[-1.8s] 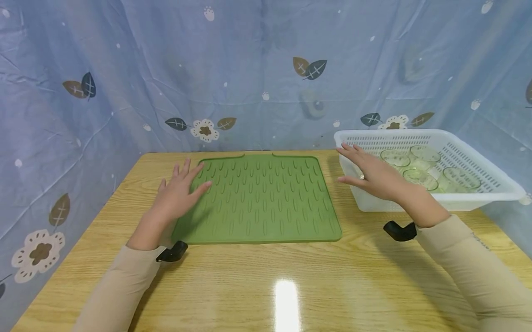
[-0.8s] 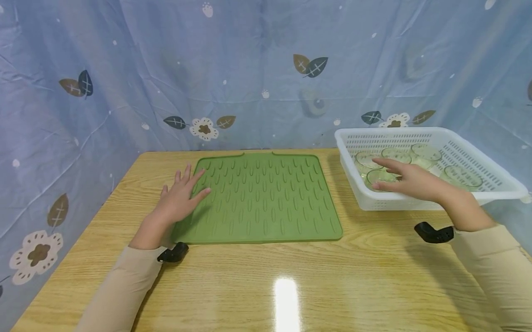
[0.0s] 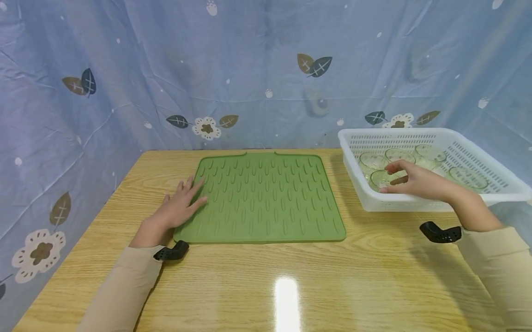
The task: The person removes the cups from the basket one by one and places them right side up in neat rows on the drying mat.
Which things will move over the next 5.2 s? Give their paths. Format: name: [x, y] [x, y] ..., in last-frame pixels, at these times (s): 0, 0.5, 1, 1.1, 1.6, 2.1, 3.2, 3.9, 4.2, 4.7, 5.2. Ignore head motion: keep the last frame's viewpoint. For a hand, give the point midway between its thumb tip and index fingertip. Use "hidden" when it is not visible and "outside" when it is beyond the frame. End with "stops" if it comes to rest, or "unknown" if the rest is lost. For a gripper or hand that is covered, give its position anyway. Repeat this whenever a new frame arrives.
clear green glass cup: [382, 184] [382, 184] [382, 184] [382, 184] [380, 183] [381, 181] [384, 176] [384, 169] [384, 163] [384, 159] [371, 156]
right hand: [387, 178] [384, 181] [380, 183] [379, 183] [381, 182] [381, 181] [384, 170] [386, 164] [384, 159] [379, 151] [366, 150]

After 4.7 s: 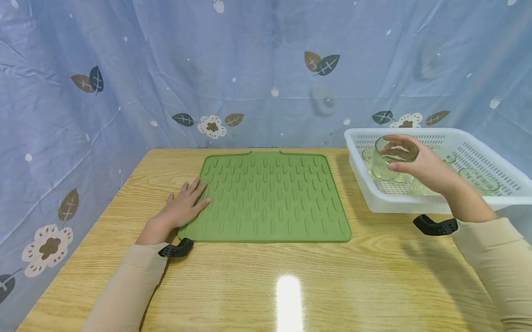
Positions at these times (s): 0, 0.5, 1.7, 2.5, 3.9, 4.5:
clear green glass cup: [391, 159] [378, 156] [320, 152] [287, 153] [249, 171] [239, 175]
right hand: [386, 151] [373, 150] [316, 146] [282, 146] [244, 160] [234, 166]

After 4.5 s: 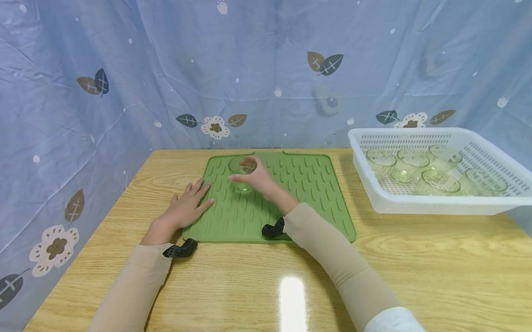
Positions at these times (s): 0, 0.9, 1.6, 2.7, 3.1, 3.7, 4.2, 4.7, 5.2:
right hand: [238, 166] [231, 170] [231, 172] [246, 170] [259, 162] [286, 160] [309, 164] [345, 168] [382, 167]

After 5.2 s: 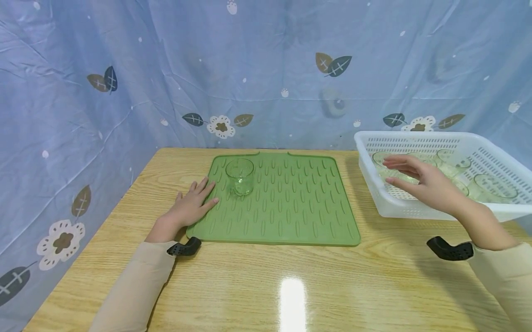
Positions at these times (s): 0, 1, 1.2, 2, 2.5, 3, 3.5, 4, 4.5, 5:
clear green glass cup: [444, 190] [444, 190] [444, 190] [444, 190] [444, 190] [442, 188] [444, 188] [449, 186] [453, 182] [454, 176]
right hand: [389, 171] [437, 170] [439, 173] [444, 177] [445, 186] [448, 187] [449, 187] [456, 185] [454, 177] [453, 165]

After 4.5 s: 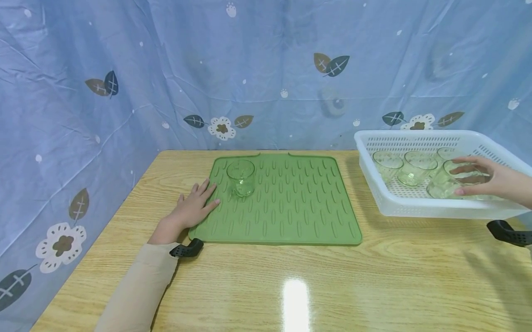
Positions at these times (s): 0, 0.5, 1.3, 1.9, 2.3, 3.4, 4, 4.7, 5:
clear green glass cup: [453, 180] [453, 174] [447, 163] [425, 163] [398, 170] [333, 181] [299, 190] [256, 203] [245, 209]
right hand: [454, 174] [453, 163] [440, 152] [420, 157] [392, 167] [326, 179] [291, 186] [249, 200] [238, 205]

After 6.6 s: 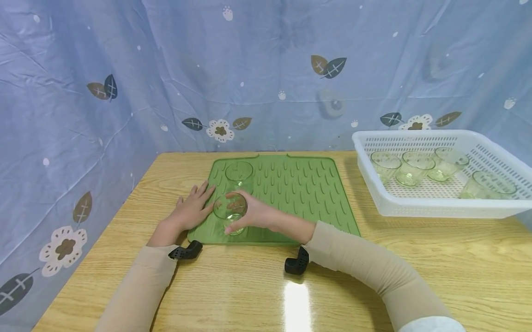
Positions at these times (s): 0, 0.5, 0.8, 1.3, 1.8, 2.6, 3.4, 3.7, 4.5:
right hand: [226, 212] [233, 211] [241, 209] [259, 201] [287, 187] [349, 175] [392, 159] [399, 159] [394, 160]

